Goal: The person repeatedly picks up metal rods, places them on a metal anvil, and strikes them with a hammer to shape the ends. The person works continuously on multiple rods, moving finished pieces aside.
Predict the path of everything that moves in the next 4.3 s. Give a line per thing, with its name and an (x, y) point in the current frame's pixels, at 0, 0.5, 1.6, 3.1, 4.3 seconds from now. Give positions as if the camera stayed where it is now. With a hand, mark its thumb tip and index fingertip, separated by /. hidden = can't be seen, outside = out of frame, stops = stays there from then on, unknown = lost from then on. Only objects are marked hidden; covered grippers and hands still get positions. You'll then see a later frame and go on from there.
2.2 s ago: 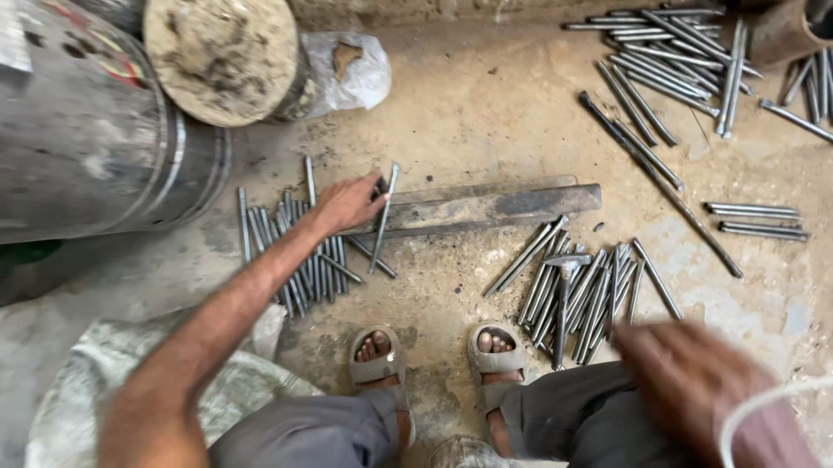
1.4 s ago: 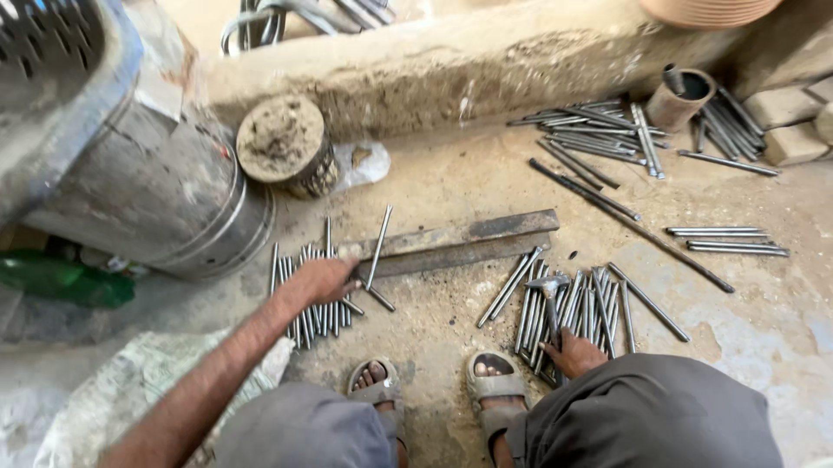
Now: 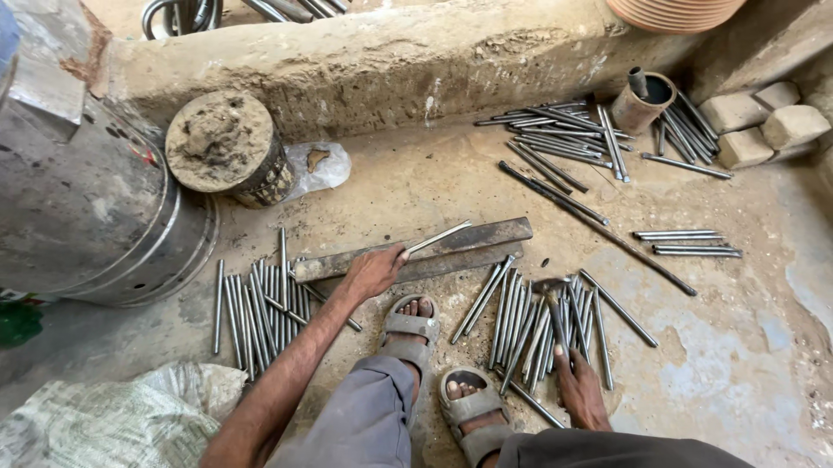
hammer with dark handle: (557, 319) (497, 269) (489, 269) (492, 262) (509, 256)
short steel rod: (429, 242) (429, 255) (425, 262) (430, 256) (431, 256)
left hand: (404, 257)/(400, 251) (400, 270)/(396, 259) (408, 274)/(396, 272) (409, 268)/(397, 268) (401, 263)/(399, 262)
right hand: (558, 347)/(559, 360) (504, 298)/(509, 306) (493, 291)/(500, 299) (499, 287)/(504, 297) (518, 277)/(525, 281)

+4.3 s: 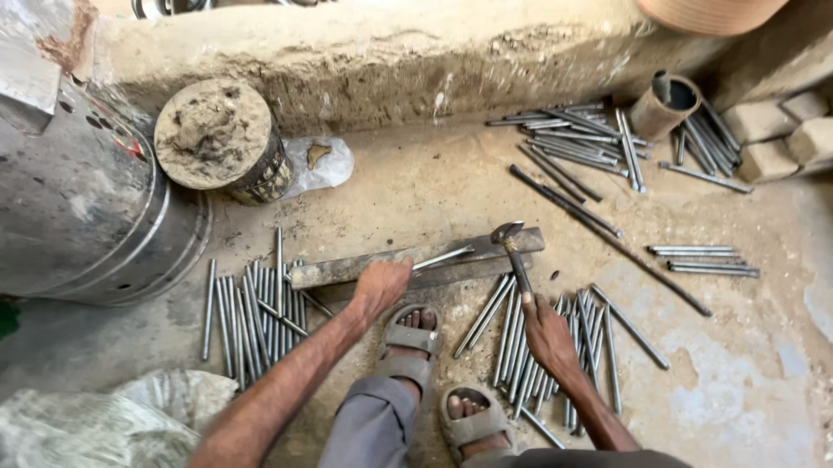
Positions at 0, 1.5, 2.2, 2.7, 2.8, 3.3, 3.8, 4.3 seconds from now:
hammer with dark handle: (518, 266) (505, 280) (492, 287) (494, 271) (498, 271) (494, 275) (500, 268) (508, 255)
short steel rod: (435, 261) (427, 267) (421, 276) (424, 269) (424, 267) (427, 259) (427, 251) (430, 257)
left hand: (403, 267)/(401, 266) (403, 282)/(394, 273) (395, 283)/(398, 267) unknown
right hand: (527, 290)/(533, 293) (518, 313)/(517, 322) (500, 311)/(504, 321) (516, 299)/(522, 306) (518, 302)/(524, 307) (494, 311)/(495, 311) (510, 296)/(513, 306) (516, 296)/(514, 306)

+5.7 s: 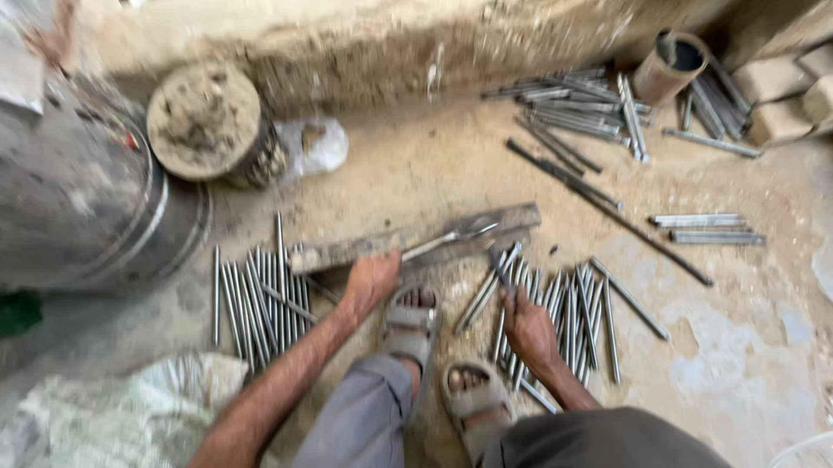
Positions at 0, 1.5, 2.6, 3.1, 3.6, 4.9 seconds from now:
hammer with dark handle: (501, 266) (507, 259) (486, 253) (498, 250) (506, 243) (513, 251)
short steel rod: (423, 248) (433, 247) stops
left hand: (391, 270)/(388, 263) (418, 276)/(408, 270) (426, 255)/(418, 261) (424, 257)/(419, 257) (425, 260)/(416, 264) (406, 266)/(407, 261)
right hand: (508, 291)/(513, 298) (515, 288)/(529, 288) (501, 281)/(506, 287) (516, 274)/(515, 279) (518, 279)/(515, 287) (518, 287)/(515, 292)

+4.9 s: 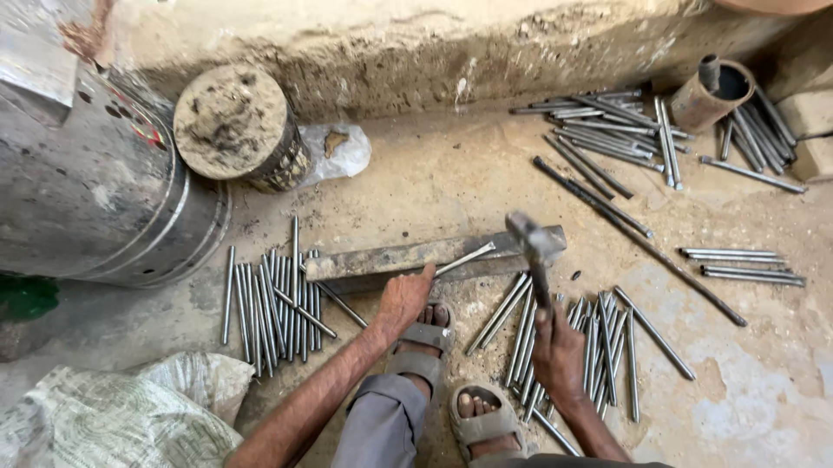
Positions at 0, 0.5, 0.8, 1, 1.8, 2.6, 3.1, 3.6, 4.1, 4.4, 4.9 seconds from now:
hammer with dark handle: (538, 273) (590, 312) (591, 345) (581, 346) (570, 357) (544, 350) (540, 348) (537, 350) (537, 312) (521, 282) (521, 279)
short steel rod: (458, 263) (498, 314) stops
short steel rod: (341, 304) (341, 304) (341, 304) (341, 304) (353, 314) (424, 277) (389, 288) (446, 253) (446, 263) (440, 263) (442, 272)
left hand: (424, 279)/(425, 274) (479, 334)/(471, 319) (470, 321)/(459, 305) (383, 306)/(370, 289) (341, 315)/(354, 298) (416, 295)/(406, 282) (420, 277)/(431, 280) (449, 253)/(454, 251) (431, 260)/(446, 260) (430, 258)/(447, 256) (420, 273)/(427, 272)
right hand: (542, 312)/(536, 314) (590, 352)/(574, 372) (588, 366)/(572, 382) (579, 365)/(564, 377) (569, 396)/(554, 404) (548, 386)/(534, 403) (545, 384)/(530, 399) (542, 384)/(529, 404) (544, 357)/(534, 369) (532, 318)/(531, 327) (531, 313)/(531, 323)

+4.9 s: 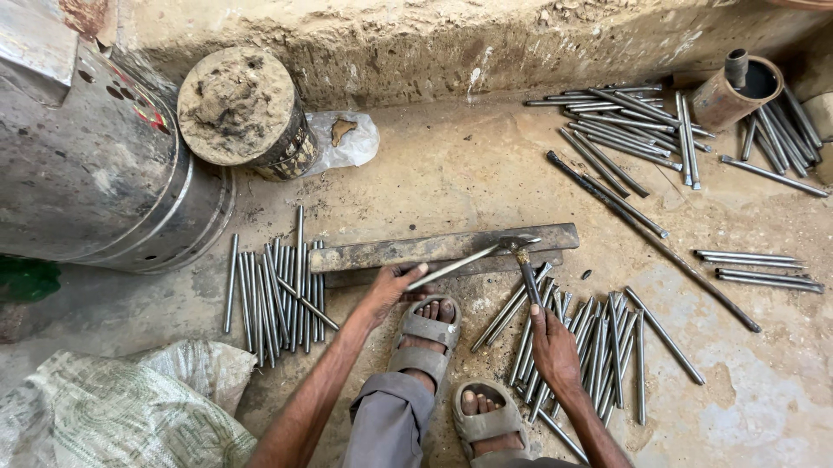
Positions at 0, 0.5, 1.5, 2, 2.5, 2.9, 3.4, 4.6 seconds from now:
hammer with dark handle: (528, 276) (546, 280) (542, 264) (544, 271) (534, 272) (545, 271) (644, 251) (555, 259)
left hand: (426, 267)/(433, 265) (436, 278)/(430, 269) (437, 274)/(431, 268) (439, 270)/(432, 263) (436, 268)/(427, 263) (430, 273)/(422, 264) (434, 284)/(426, 277) (431, 276)/(420, 277)
right hand: (538, 311)/(537, 320) (552, 315)/(548, 325) (550, 301)/(552, 299) (556, 295)/(559, 291) (548, 300)/(545, 306) (555, 309)/(554, 316) (622, 306)/(600, 311) (554, 296)/(544, 310)

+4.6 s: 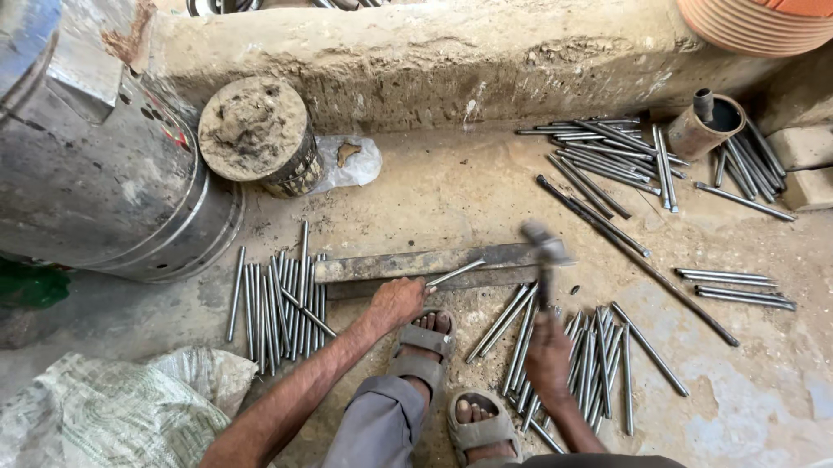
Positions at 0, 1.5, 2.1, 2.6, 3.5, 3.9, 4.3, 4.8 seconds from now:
hammer with dark handle: (544, 277) (518, 280) (514, 304) (514, 298) (528, 290) (534, 274) (506, 282) (516, 282)
short steel rod: (446, 277) (445, 278) (434, 311) (456, 276) (458, 275) (454, 274) (446, 283) (421, 323)
left hand: (428, 292)/(417, 292) (429, 293)/(417, 292) (428, 317)/(423, 313) (438, 294)/(426, 296) (437, 295)/(424, 295) (430, 289)/(421, 289) (430, 291)/(421, 293) (422, 332)/(426, 326)
right hand: (543, 311)/(534, 325) (530, 317)/(527, 325) (528, 336)/(530, 338) (526, 333)/(528, 338) (547, 310)/(538, 314) (544, 307)/(540, 317) (524, 299)/(529, 314) (525, 308)/(522, 328)

